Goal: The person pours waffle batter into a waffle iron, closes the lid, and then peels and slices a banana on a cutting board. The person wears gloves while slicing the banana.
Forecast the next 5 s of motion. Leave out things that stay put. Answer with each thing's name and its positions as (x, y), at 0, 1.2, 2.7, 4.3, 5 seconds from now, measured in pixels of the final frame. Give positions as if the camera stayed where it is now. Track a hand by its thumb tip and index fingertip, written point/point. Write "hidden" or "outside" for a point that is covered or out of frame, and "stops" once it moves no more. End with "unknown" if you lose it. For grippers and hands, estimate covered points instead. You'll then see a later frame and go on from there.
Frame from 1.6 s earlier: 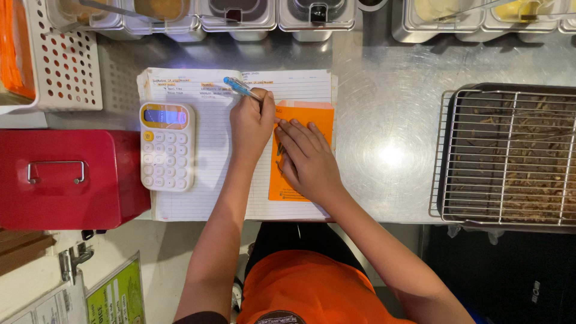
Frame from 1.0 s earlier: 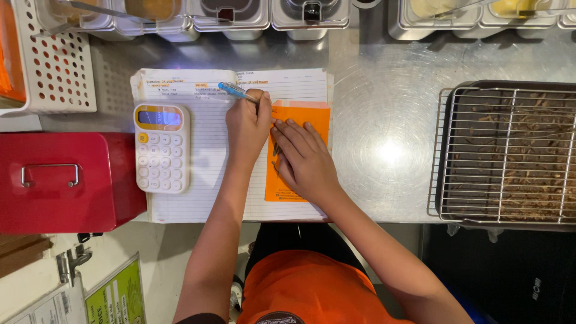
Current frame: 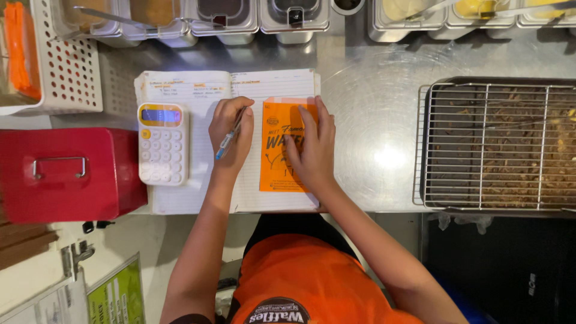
blue pen: (229, 138) (331, 205) hidden hidden hidden
orange paper waffle bag: (286, 146) (386, 257) hidden hidden hidden
left hand: (249, 109)/(249, 102) (392, 206)/(406, 187) outside outside outside
right hand: (289, 137)/(302, 109) (394, 269)/(407, 260) outside unknown

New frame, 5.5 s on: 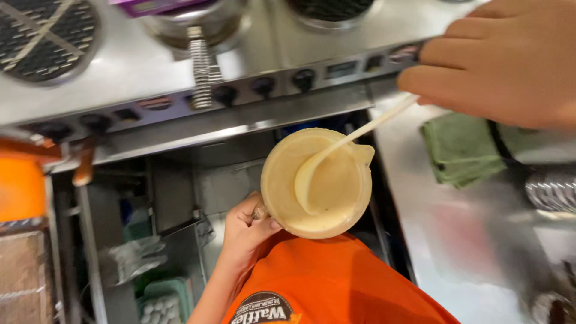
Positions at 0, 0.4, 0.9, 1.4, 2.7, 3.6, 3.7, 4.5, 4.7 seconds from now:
clear plastic batter pitcher: (317, 183) (138, 207) (59, 196) (71, 166) (55, 155) (78, 158) (85, 158) (90, 159) (90, 158)
white plastic ladle: (360, 133) (259, 156) (232, 156) (223, 139) (211, 103) (130, 15) (130, 14) (124, 32) (135, 17)
left hand: (279, 220)/(283, 203) (159, 245)/(161, 240) (116, 234)/(110, 236) (124, 214)/(120, 225) (112, 204)/(111, 221) (122, 208)/(129, 203) (127, 208)/(134, 202) (124, 208)/(131, 197) (126, 206)/(133, 197)
right hand: (441, 102)/(415, 85) (238, 169)/(214, 158) (181, 168)/(144, 145) (152, 128)/(134, 112) (164, 59)/(139, 53) (73, 3)/outside (81, 7)/outside (103, 32)/(76, 20) (112, 26)/(94, 12)

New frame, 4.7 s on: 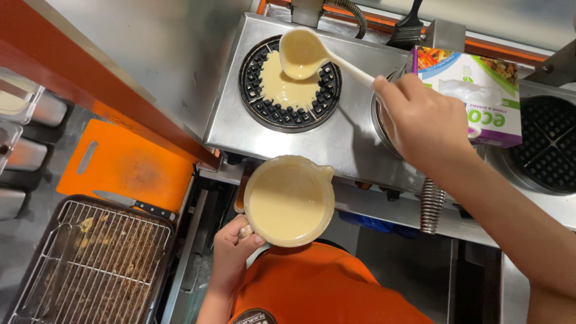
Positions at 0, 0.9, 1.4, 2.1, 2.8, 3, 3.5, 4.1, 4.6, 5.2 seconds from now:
white plastic ladle: (344, 65) (351, 86) (366, 83) (328, 53) (298, 84) (344, 107) (365, 54) (285, 62) (296, 45) (298, 90)
left hand: (261, 235)/(264, 225) (262, 236)/(263, 225) (261, 238)/(263, 230) (263, 236)/(266, 228) (264, 240)/(266, 235) (266, 242)/(265, 238) (264, 241)/(267, 228) stops
right hand: (381, 104)/(376, 86) (380, 104)/(379, 94) (400, 109)/(402, 100) (362, 81)/(362, 73) (350, 109)/(345, 96) (393, 134)/(390, 119) (406, 84)/(406, 73) (338, 92)/(329, 78) (336, 78)/(333, 65) (354, 119)/(347, 104)

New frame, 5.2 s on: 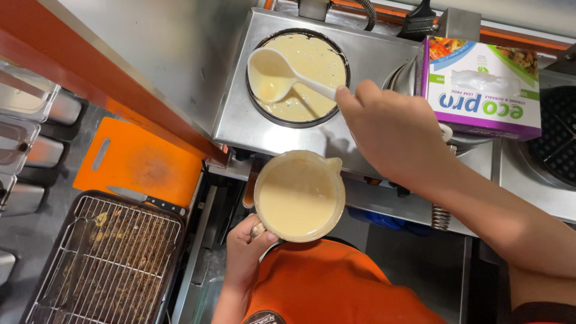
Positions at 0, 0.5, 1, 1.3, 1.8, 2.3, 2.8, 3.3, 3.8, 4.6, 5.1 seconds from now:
clear plastic batter pitcher: (300, 196) (299, 197) (301, 197) (301, 198) (300, 200) (302, 198) (300, 196) (299, 195) (299, 194) (310, 206) (263, 262)
white plastic ladle: (311, 85) (352, 79) (367, 86) (376, 54) (359, 42) (322, 37) (313, 37) (320, 40) (362, 46) (336, 184) (243, 220)
left hand: (275, 233)/(275, 225) (273, 233)/(274, 225) (274, 232)/(277, 224) (276, 233)/(277, 225) (274, 233)/(275, 225) (275, 233)/(276, 223) (273, 232)/(275, 222) (273, 231)/(275, 222) (274, 230)/(275, 222) (287, 250)/(284, 229) (253, 314)/(241, 288)
right hand: (367, 114)/(360, 99) (380, 117)/(377, 97) (404, 114)/(406, 99) (406, 82)/(409, 77) (396, 72)/(396, 64) (366, 65)/(365, 57) (350, 70)/(347, 59) (356, 70)/(356, 64) (398, 71)/(403, 66) (434, 148)/(416, 158) unknown

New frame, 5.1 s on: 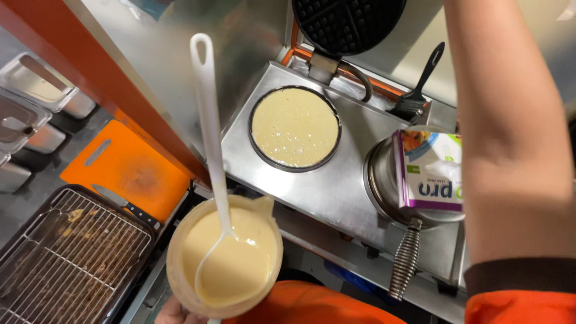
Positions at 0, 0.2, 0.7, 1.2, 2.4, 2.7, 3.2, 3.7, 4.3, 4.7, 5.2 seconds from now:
clear plastic batter pitcher: (225, 257) (212, 262) (144, 264) (122, 269) outside outside outside outside outside outside outside
waffle iron lid with coil handle: hidden hidden (248, 103) (246, 121) hidden hidden hidden hidden hidden hidden hidden
left hand: (200, 303)/(197, 276) (189, 308)/(186, 283) (123, 303)/(127, 276) (87, 306)/(102, 271) outside outside outside outside outside outside outside

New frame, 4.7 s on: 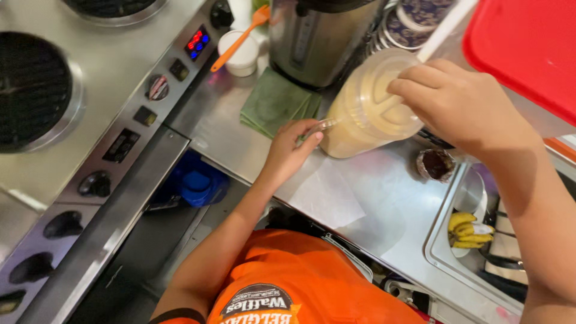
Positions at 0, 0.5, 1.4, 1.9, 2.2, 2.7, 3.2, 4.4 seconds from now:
clear plastic pitcher lid: (392, 93) (415, 98) (419, 94) hidden hidden hidden hidden hidden
left hand: (320, 136)/(318, 123) (267, 172)/(266, 155) outside outside outside outside outside outside
right hand: (413, 105)/(398, 90) (372, 109)/(376, 92) (277, 1)/(279, 2) (138, 193)/(125, 182) (120, 237)/(103, 236) (130, 270)/(99, 281) outside (67, 307)/(59, 320)

